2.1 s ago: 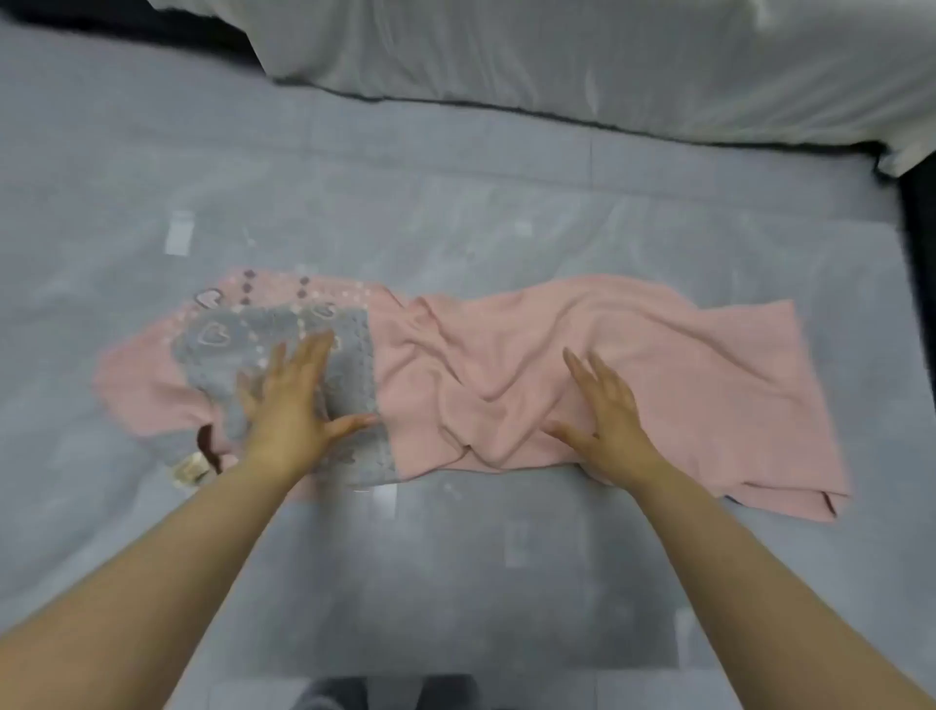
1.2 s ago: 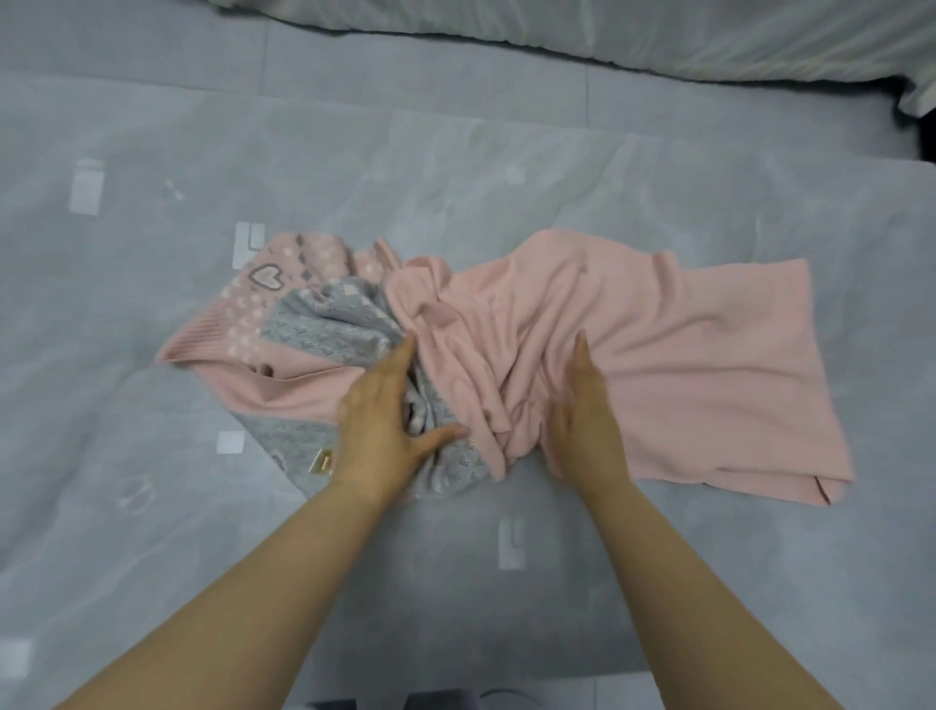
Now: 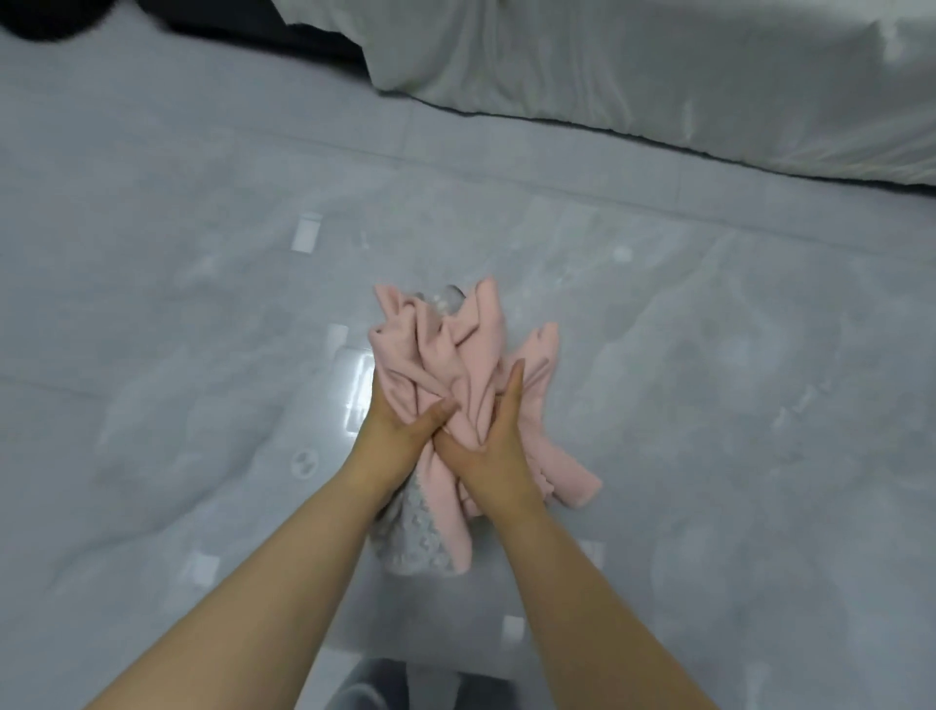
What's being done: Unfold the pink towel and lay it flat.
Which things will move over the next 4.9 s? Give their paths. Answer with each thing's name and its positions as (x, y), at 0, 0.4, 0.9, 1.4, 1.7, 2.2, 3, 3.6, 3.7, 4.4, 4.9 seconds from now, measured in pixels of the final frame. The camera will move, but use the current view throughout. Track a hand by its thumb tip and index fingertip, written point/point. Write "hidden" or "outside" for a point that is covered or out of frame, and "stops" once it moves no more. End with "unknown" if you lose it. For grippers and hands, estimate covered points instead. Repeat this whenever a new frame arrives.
pink towel with gray heart-patterned band: (461, 395) (564, 412) (635, 406) (632, 414) (629, 415) (618, 417) (575, 417) (562, 430) (547, 439) (519, 429) (512, 427)
left hand: (467, 400)/(428, 328) (598, 424)/(515, 346) (646, 449)/(627, 370) (572, 401)/(513, 354) (593, 419)/(525, 372) (397, 326)/(337, 269) (385, 436)/(320, 446) (312, 493)/(280, 457) (314, 497)/(278, 465) (248, 512)/(249, 499) (313, 453)/(299, 410)
right hand: (431, 418)/(522, 357) (570, 433)/(686, 395) (646, 454)/(668, 411) (688, 450)/(703, 405) (674, 453)/(686, 399) (834, 487)/(839, 427) (706, 531)/(672, 468) (427, 534)/(429, 457) (394, 521)/(393, 451) (462, 492)/(445, 436) (403, 454)/(351, 394)

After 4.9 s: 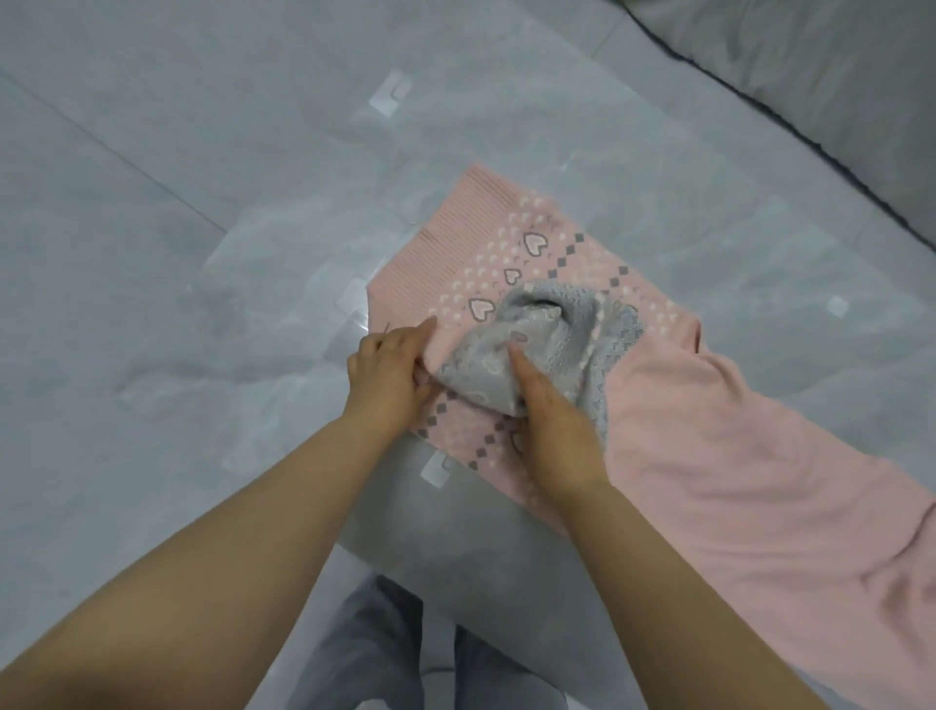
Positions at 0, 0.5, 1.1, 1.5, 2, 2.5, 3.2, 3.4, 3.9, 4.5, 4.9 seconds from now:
pink towel with gray heart-patterned band: (680, 454) (683, 450) (719, 458) (692, 460) (639, 441) (571, 411) (591, 407) (647, 414) (651, 424) (653, 427) (651, 433)
left hand: (428, 373)/(428, 321) (336, 382)/(367, 346) (377, 362)/(384, 357) (372, 420)/(363, 387) (350, 338)/(357, 345) (334, 337)/(330, 341) (285, 289)/(274, 320) (282, 288)/(259, 330) (276, 319)/(248, 289) (450, 439)/(446, 399) (407, 421)/(407, 410)
right hand: (530, 420)/(513, 336) (573, 344)/(600, 284) (607, 376)/(620, 359) (508, 362)/(507, 341) (476, 277)/(478, 244) (488, 187)/(507, 180) (459, 196)/(479, 127) (525, 398)/(542, 358) (620, 484)/(616, 482) (611, 472)/(602, 463) (601, 530)/(605, 520)

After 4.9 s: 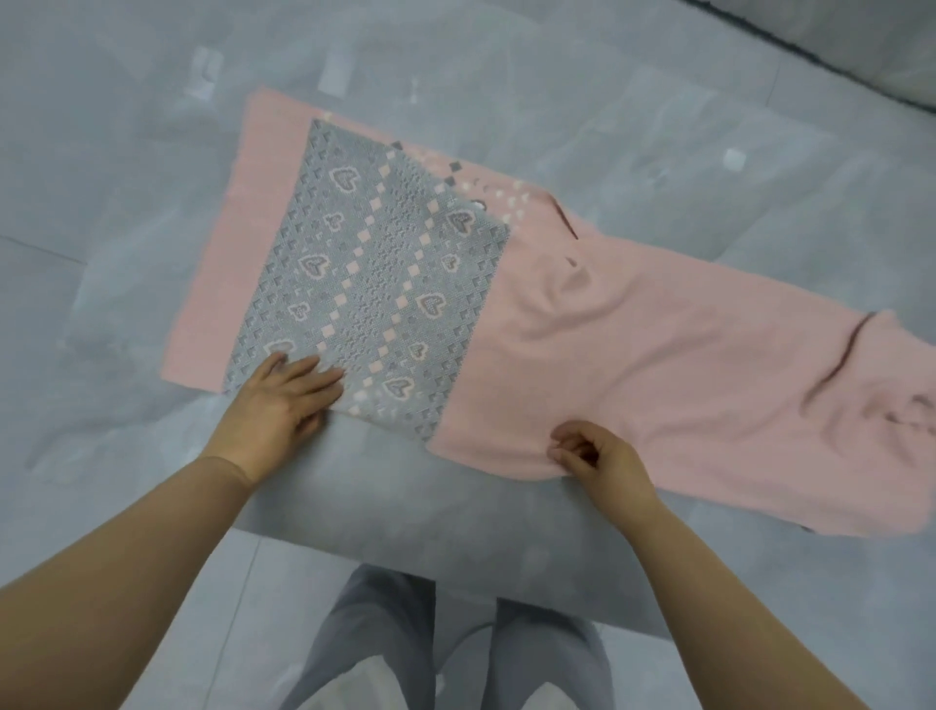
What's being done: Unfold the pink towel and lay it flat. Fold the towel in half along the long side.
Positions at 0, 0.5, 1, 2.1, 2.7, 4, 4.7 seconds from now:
pink towel with gray heart-patterned band: (570, 344) (605, 358) (801, 411) (773, 408) (743, 398) (708, 382) (697, 386)
left hand: (323, 408)/(328, 398) (641, 461)/(642, 416) (930, 514)/(924, 425) (854, 565)/(918, 534) (763, 331)/(771, 286) (586, 251)/(597, 241) (626, 268)/(646, 235)
right hand: (552, 453)/(553, 442) (884, 535)/outside outside outside outside outside outside

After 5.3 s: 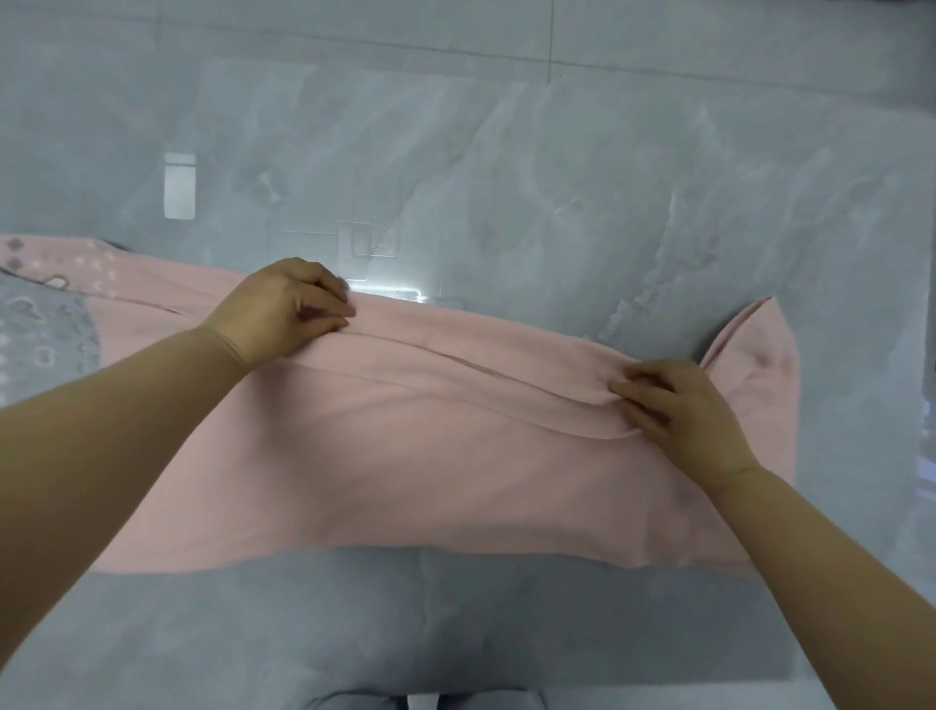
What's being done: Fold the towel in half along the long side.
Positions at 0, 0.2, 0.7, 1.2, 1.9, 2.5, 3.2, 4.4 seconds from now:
pink towel with gray heart-patterned band: (373, 425) (376, 420) (397, 415) (465, 409) (521, 406) (510, 400) (508, 401) (440, 422)
left hand: (341, 325)/(352, 315) (345, 269)/(357, 275) (415, 258)/(404, 248) (622, 286)/(675, 267) (698, 247)/(700, 225) (603, 278)/(583, 271) (653, 371)/(665, 335) (528, 488)/(521, 419)
right hand: (620, 390)/(615, 385) (656, 332)/(659, 328) (740, 326)/(765, 314) (782, 341)/(796, 295) (806, 310)/(812, 304) (816, 289)/(826, 284) (806, 471)/(812, 473) (795, 548)/(824, 516)

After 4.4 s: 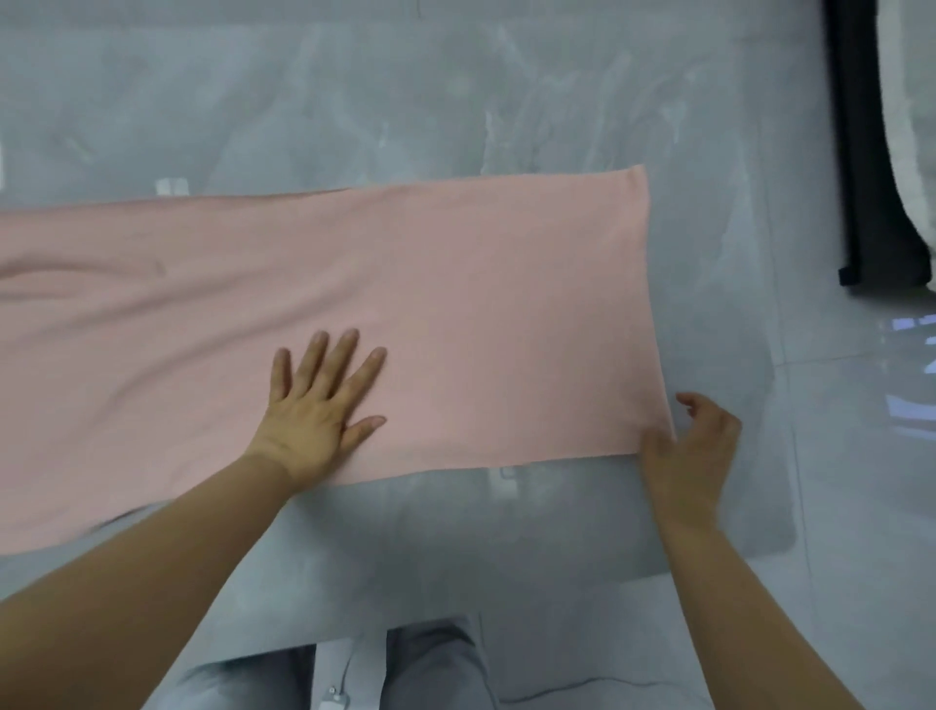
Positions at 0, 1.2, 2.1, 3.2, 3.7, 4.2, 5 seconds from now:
pink towel with gray heart-patterned band: (278, 351) (93, 361) (98, 358) (11, 365) outside outside (26, 360)
left hand: (382, 409)/(373, 346) outside outside outside outside outside outside
right hand: (657, 432)/(681, 397) (150, 202)/(174, 204) (217, 181)/(248, 188) (12, 208)/(49, 193) outside (7, 226)/(45, 184) (116, 500)/(132, 443)

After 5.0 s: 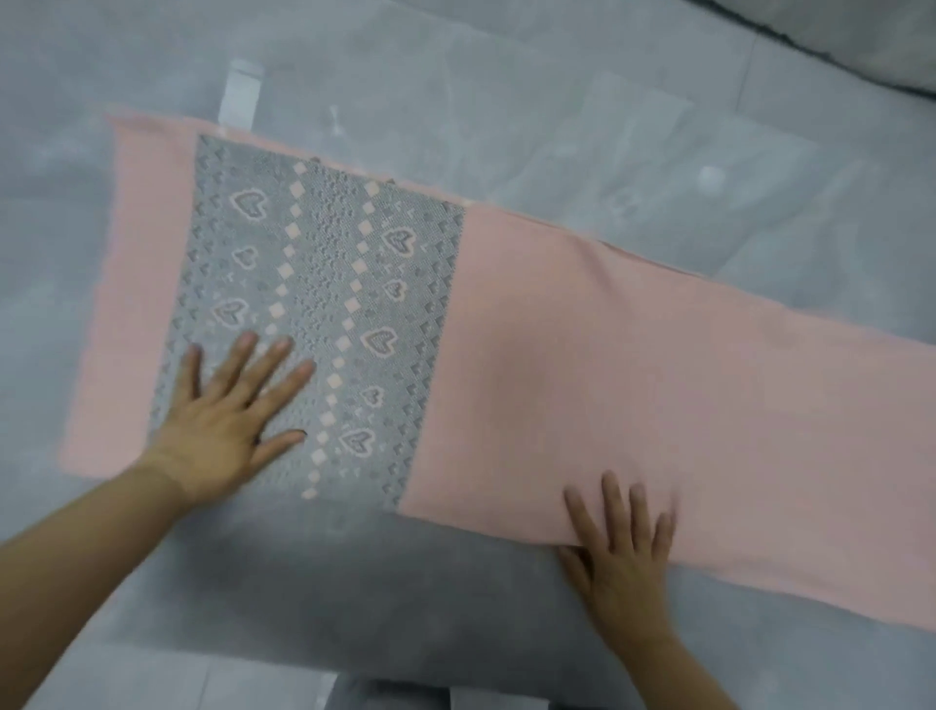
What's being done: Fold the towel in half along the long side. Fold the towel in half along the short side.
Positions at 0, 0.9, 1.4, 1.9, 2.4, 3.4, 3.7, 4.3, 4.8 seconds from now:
pink towel with gray heart-patterned band: (519, 381) (593, 389) (616, 403) (628, 406) (622, 403) (633, 403) (636, 404) (657, 415) (663, 420)
left hand: (303, 427)/(311, 360) (579, 526)/(579, 500) (582, 497)/(586, 522) (571, 511)/(595, 498) (599, 535)/(589, 512) (582, 541)/(557, 529) (618, 557)/(657, 535) (667, 571)/(698, 558) (655, 579)/(680, 534)
right hand: (562, 536)/(571, 482) (710, 503)/(701, 497) (760, 559)/(728, 526) (774, 551)/(744, 529) (746, 542)/(729, 530) (800, 588)/(797, 573) (801, 602)/(792, 579) (831, 604)/(843, 557) (774, 602)/(781, 548)

